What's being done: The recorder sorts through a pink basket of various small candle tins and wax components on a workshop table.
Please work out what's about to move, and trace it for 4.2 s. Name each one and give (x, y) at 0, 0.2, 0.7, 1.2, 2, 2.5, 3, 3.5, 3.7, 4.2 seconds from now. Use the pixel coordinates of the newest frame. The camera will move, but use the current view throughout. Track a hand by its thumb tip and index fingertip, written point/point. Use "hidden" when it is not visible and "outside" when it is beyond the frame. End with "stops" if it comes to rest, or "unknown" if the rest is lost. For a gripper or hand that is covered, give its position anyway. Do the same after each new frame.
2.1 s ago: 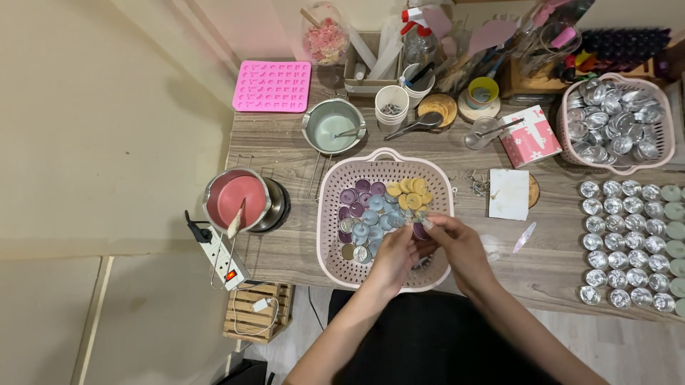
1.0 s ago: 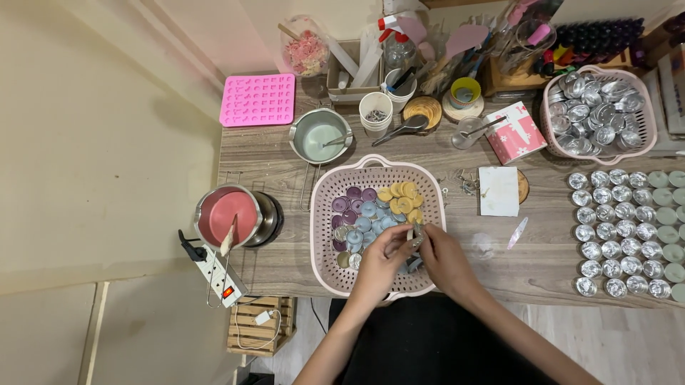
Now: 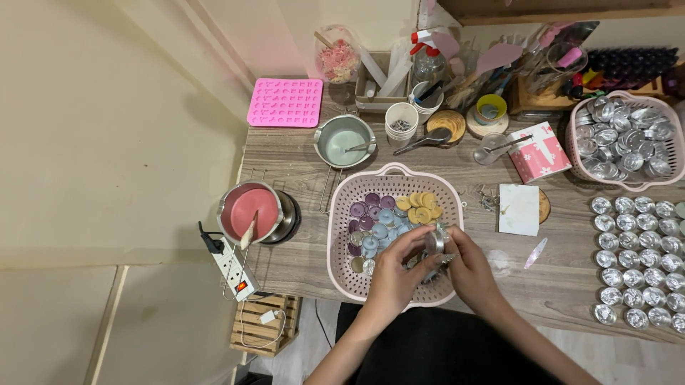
purple wax disc: (442, 240) (443, 237) (445, 234) (427, 235) (437, 236) (446, 220) (488, 227) (489, 224) (541, 232) (591, 248)
silver tealight tin: (437, 240) (439, 238) (441, 235) (423, 235) (432, 236) (407, 220) (405, 221) (418, 237) (437, 256) (585, 162)
left hand: (441, 259)/(435, 225) (437, 252)/(434, 221) (424, 248)/(424, 217) (422, 253)/(421, 218) (432, 252)/(432, 218) (404, 229)/(407, 196) (392, 226)/(407, 199) (403, 234)/(416, 231) (434, 242)/(432, 237) (590, 161)/(580, 157)
right hand: (445, 241)/(431, 240) (446, 238)/(436, 242) (453, 231)/(444, 242) (435, 238)/(428, 240) (440, 237)/(436, 237) (464, 220)/(457, 231) (482, 225)/(486, 244) (504, 219)/(480, 219) (554, 236)/(540, 243) (605, 255)/(587, 257)

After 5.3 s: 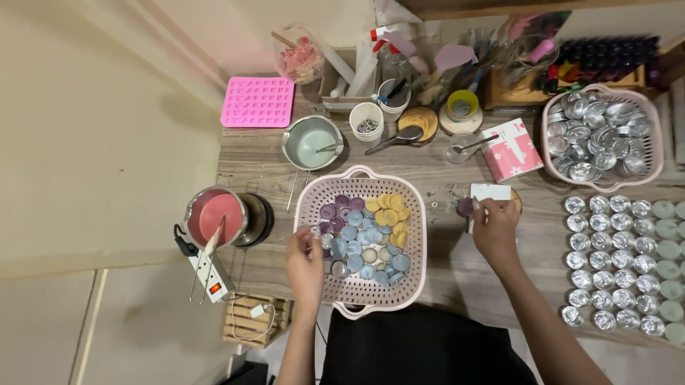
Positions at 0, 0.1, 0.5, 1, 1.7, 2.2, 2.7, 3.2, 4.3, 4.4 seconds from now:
pink perforated basket of candles: (361, 242) (361, 242) (361, 242) (354, 238) (347, 241) stops
purple wax disc: (466, 206) (460, 203) (437, 165) (396, 166) (380, 157) stops
purple wax disc: hidden hidden hidden hidden (337, 202) (353, 205) (336, 221) (358, 224) (367, 226) (370, 228)
silver tealight tin: hidden hidden hidden hidden hidden hidden (338, 223) (357, 226) (366, 227) (369, 230)
left hand: (315, 237)/(307, 227) (319, 235)/(308, 224) (336, 231)/(323, 215) (300, 264)/(281, 251) (298, 266)/(293, 257) (299, 269)/(286, 254) (322, 232)/(324, 216) (353, 237)/(352, 214) (363, 234)/(363, 210) (366, 237)/(366, 213)
right hand: (478, 208)/(480, 207) (472, 203)/(474, 203) (448, 161)/(450, 163) (404, 161)/(404, 170) (353, 206)/(360, 199) (351, 212)/(363, 199) (347, 227)/(352, 235) (367, 232)/(365, 225) (374, 240)/(377, 232) (377, 242)/(379, 235)

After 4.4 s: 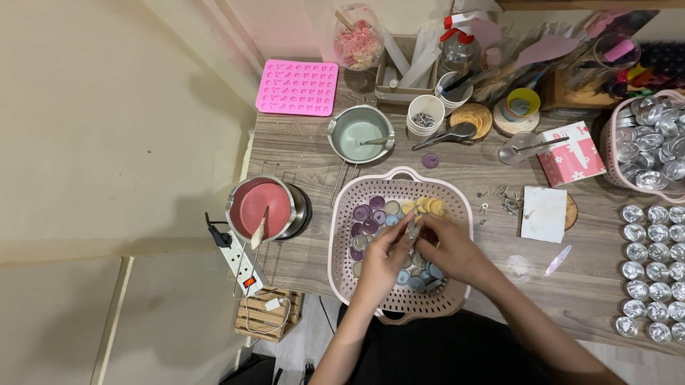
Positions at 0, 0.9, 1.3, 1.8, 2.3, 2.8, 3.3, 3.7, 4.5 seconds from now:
purple wax disc: (416, 229) (448, 153) (439, 145) stops
silver tealight tin: (412, 230) (364, 217) (373, 225) (494, 233) (678, 143) hidden hidden hidden hidden
left hand: (411, 238)/(411, 212) (365, 227)/(362, 201) (376, 235)/(372, 211) (447, 241)/(428, 196) (353, 219)/(341, 195) (366, 209)/(350, 192) (374, 207)/(362, 191) (369, 200)/(363, 196) (401, 205)/(405, 202)
right hand: (418, 242)/(420, 236) (453, 159)/(461, 161) (453, 147)/(454, 151) (499, 203)/(477, 211) (671, 133)/(672, 140) (590, 182)/(632, 173) (428, 218)/(432, 199) (411, 224)/(410, 213) (415, 204)/(415, 191)

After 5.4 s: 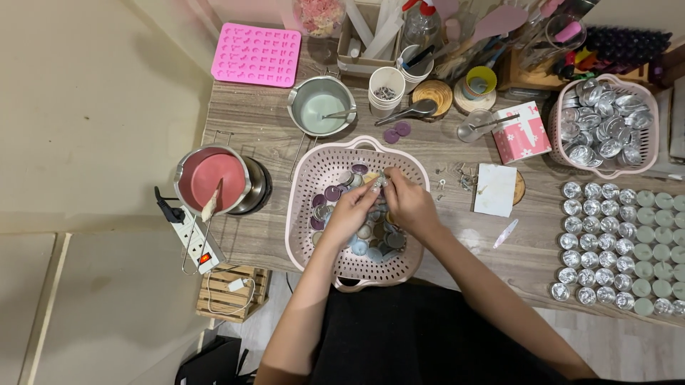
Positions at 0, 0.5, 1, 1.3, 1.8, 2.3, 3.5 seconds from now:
purple wax disc: (380, 183) (381, 191) (380, 194) (383, 192) (385, 182) (418, 155) (418, 128)
silver tealight tin: (377, 185) (378, 193) (378, 197) (381, 194) (386, 187) (358, 183) (505, 169)
left hand: (376, 191)/(381, 178) (375, 194)/(378, 188) (372, 192)/(378, 192) (373, 191)/(381, 191) (386, 195)/(386, 177) (362, 193)/(360, 169) (476, 186)/(469, 155)
right hand: (387, 183)/(387, 173) (387, 188)/(389, 181) (387, 195)/(387, 188) (390, 189)/(391, 194) (399, 182)/(394, 188) (434, 155)/(430, 167) (518, 168)/(509, 167)

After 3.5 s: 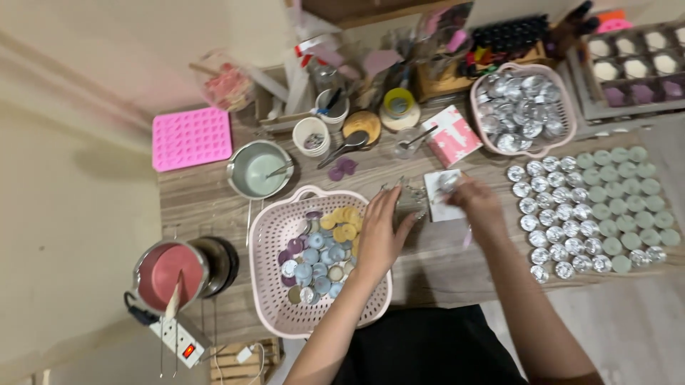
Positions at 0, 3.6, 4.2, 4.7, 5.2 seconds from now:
left hand: (412, 216)/(398, 188) (274, 220)/(262, 199) (284, 243)/(275, 232) (283, 252)/(276, 234) (285, 244)/(280, 225)

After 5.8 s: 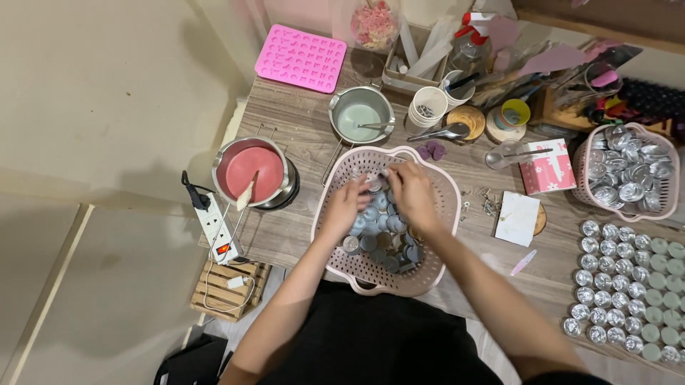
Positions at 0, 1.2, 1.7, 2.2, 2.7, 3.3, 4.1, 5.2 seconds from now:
purple wax disc: (383, 180) (407, 196) (409, 206) (416, 210) (425, 205) (423, 202) (426, 205) (468, 166)
silver tealight tin: (383, 181) (404, 199) (405, 209) (413, 208) (421, 204) (419, 200) (422, 204) (386, 189)
left hand: (358, 181)/(367, 178) (394, 197)/(410, 190) (398, 201)/(408, 204) (411, 206)/(410, 200) (418, 209)/(423, 195) (419, 207)/(423, 191) (420, 210)/(426, 192) (375, 183)/(389, 177)
right hand: (388, 175)/(390, 170) (407, 205)/(418, 196) (407, 216)/(416, 209) (420, 218)/(421, 212) (422, 216)/(427, 210) (427, 208)/(426, 208) (422, 211)/(422, 215) (475, 165)/(471, 171)

